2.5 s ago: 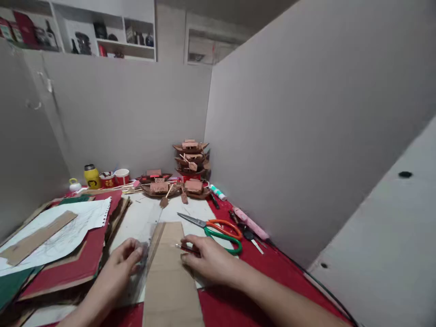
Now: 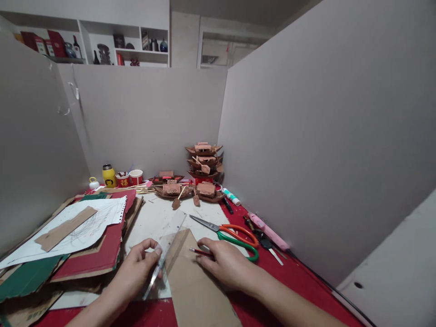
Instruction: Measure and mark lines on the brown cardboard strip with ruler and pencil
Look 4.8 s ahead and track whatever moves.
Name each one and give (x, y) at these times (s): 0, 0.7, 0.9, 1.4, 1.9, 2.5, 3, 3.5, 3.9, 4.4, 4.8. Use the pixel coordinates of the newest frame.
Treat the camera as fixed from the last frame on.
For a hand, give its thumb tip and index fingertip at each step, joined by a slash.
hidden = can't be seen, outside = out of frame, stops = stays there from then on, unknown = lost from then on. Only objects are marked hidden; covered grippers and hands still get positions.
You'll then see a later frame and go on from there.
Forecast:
clear plastic ruler: (166, 254) (165, 253) (163, 247) (164, 248) (163, 246) (160, 247) (161, 242) (156, 238) (157, 238) (167, 246) (171, 245)
red pencil: (202, 253) (202, 253) (203, 253) (202, 255) (207, 249) (204, 274) (203, 274) (200, 274) (204, 264) (198, 267) (200, 274)
long brown cardboard strip: (195, 289) (195, 289) (195, 289) (195, 289) (195, 289) (187, 295) (186, 298) (178, 309) (179, 311) (190, 287) (190, 287)
left hand: (166, 246)/(160, 256) (166, 249)/(163, 251) (162, 254)/(160, 247) (171, 255)/(164, 259) (170, 247)/(164, 257) (169, 249)/(163, 253) (169, 249)/(164, 251) (164, 244)/(158, 247) (166, 245)/(159, 248) (170, 245)/(165, 241) (169, 272)/(172, 245)
right hand: (199, 256)/(200, 252) (200, 257)/(200, 253) (200, 257)/(202, 256) (200, 257)/(198, 252) (203, 253)/(198, 246) (209, 292)/(187, 270) (208, 305)/(185, 273) (205, 313)/(179, 286) (200, 294)/(186, 274) (199, 286)/(185, 259) (200, 284)/(187, 262)

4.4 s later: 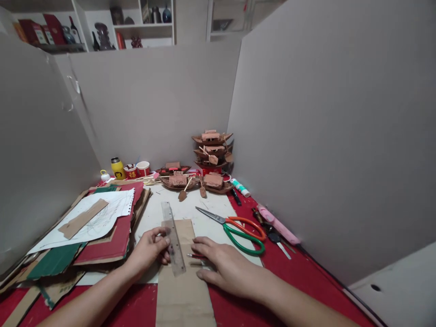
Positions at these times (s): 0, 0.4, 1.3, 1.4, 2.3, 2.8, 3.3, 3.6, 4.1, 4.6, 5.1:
clear plastic ruler: (172, 238) (176, 237) (180, 273) (180, 272) (182, 260) (183, 261) (183, 262) (183, 263) (183, 268) (178, 260) (167, 244)
left hand: (175, 238)/(171, 232) (174, 262)/(176, 237) outside/(193, 294) outside/(192, 290) (181, 293)/(188, 253) (185, 298)/(190, 256) (186, 300)/(190, 257) (185, 298)/(190, 258) (180, 291)/(192, 263) (177, 287)/(187, 248) (160, 270)/(178, 243)
right hand: (202, 275)/(189, 250) (203, 273)/(192, 252) (203, 266)/(194, 247) stops

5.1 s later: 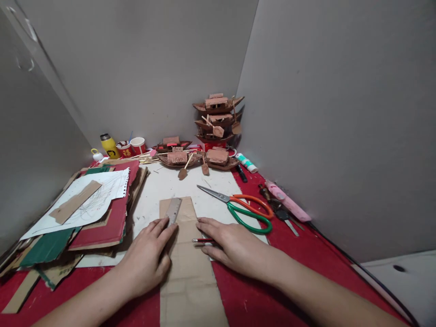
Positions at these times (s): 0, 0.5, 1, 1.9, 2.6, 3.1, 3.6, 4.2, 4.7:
clear plastic ruler: (166, 227) (171, 211) (165, 210) (172, 200) (176, 203) (180, 205) (183, 204) (184, 203) (182, 199)
red pencil: (206, 241) (206, 240) (208, 237) (215, 220) (216, 221) (213, 228) (182, 313) (175, 325) (201, 188)
long brown cardboard strip: (187, 266) (187, 266) (187, 266) (187, 266) (187, 266) (201, 285) (199, 293) (200, 289) (195, 252)
left hand: (160, 252)/(178, 226) (160, 219)/(170, 209) (161, 218)/(162, 207) (166, 208)/(171, 207) (185, 210)/(171, 198) (187, 210)/(175, 202) (183, 206)/(179, 201) (181, 206)/(179, 201) (178, 203)/(180, 197)
right hand: (205, 248)/(194, 229) (206, 246)/(196, 229) (207, 244)/(198, 228) (210, 223)/(201, 210) (205, 226)/(202, 228) (204, 240)/(196, 225) outside/(166, 297) outside/(170, 300) (196, 197)/(193, 198)

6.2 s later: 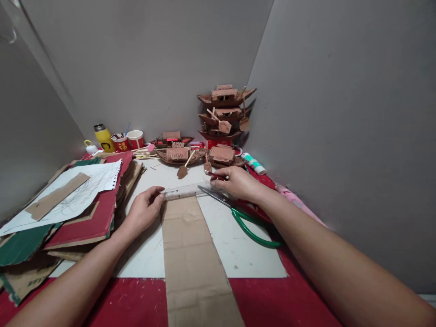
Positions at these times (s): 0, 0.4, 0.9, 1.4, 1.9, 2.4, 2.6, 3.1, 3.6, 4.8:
red pencil: (219, 175) (221, 172) (195, 251) (234, 211) (226, 223) (197, 288) (196, 287) (195, 286) (195, 287) (227, 236)
long brown cardboard strip: (192, 260) (192, 260) (180, 279) (182, 273) stops
left hand: (162, 195)/(166, 193) (163, 195)/(162, 199) (159, 199)/(158, 201) (157, 200)/(157, 204) (154, 198)/(155, 201) (155, 197)/(156, 200) (155, 197)/(157, 198) (155, 195)/(157, 195) stops
right hand: (212, 182)/(209, 182) (214, 177)/(210, 171) (185, 262)/(191, 237) (231, 210)/(235, 204) (220, 225)/(211, 215) (190, 287)/(177, 257) (191, 287)/(176, 256) (193, 288)/(177, 255) (195, 282)/(176, 255) (225, 219)/(203, 218)

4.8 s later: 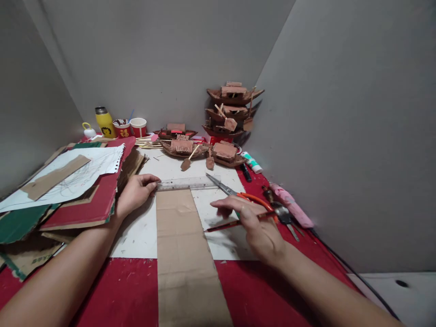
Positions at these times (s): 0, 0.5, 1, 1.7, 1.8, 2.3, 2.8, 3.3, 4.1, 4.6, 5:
clear plastic ruler: (189, 184) (184, 184) (184, 184) (184, 184) (184, 184) (185, 184) (185, 184) (190, 187) (200, 215) stops
red pencil: (238, 223) (199, 188) (200, 190) (198, 190) (199, 190) (199, 189) (198, 190) (246, 188) (258, 203) (254, 204) (253, 206)
left hand: (160, 184)/(162, 183) (157, 186)/(161, 186) (157, 186)/(161, 186) (157, 186)/(161, 185) (157, 186)/(161, 185) (158, 186)/(162, 185) (158, 186)/(162, 185) (160, 189)/(162, 188) (168, 220)/(165, 221) stops
right hand: (239, 207)/(212, 207) (181, 187)/(186, 190) (181, 186)/(184, 192) (179, 188)/(182, 193) (180, 188)/(182, 193) (181, 188)/(183, 192) (180, 188)/(183, 194) (222, 180)/(218, 181) (232, 193)/(226, 196) (229, 194)/(223, 197) (225, 197)/(221, 200)

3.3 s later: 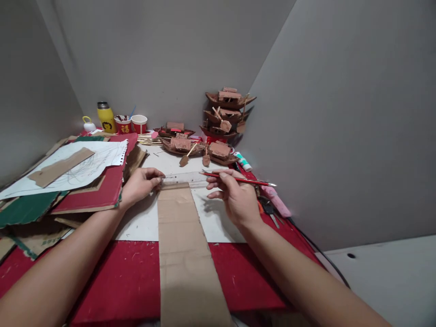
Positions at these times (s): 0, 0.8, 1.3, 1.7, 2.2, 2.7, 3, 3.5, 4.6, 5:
clear plastic ruler: (189, 180) (198, 203) (197, 204) (197, 205) (197, 206) (195, 205) (194, 205) (194, 205) (190, 197) (184, 178)
red pencil: (238, 179) (248, 191) (245, 192) (244, 193) (243, 194) (216, 208) (211, 211) (210, 212) (221, 208) (219, 204)
left hand: (163, 181)/(165, 180) (171, 206)/(168, 208) (169, 206)/(167, 208) (169, 206)/(168, 208) (167, 206)/(167, 208) (168, 208)/(166, 210) (167, 207)/(166, 210) (167, 208)/(166, 210) (165, 203)/(165, 206) (159, 185)/(161, 186)
right hand: (219, 172)/(215, 174) (228, 182)/(222, 185) (224, 183)/(219, 186) (222, 185)/(217, 189) (220, 187)/(216, 191) (196, 209)/(195, 210) (193, 212)/(192, 213) (192, 213)/(189, 215) (197, 203)/(195, 207) (199, 198)/(196, 200)

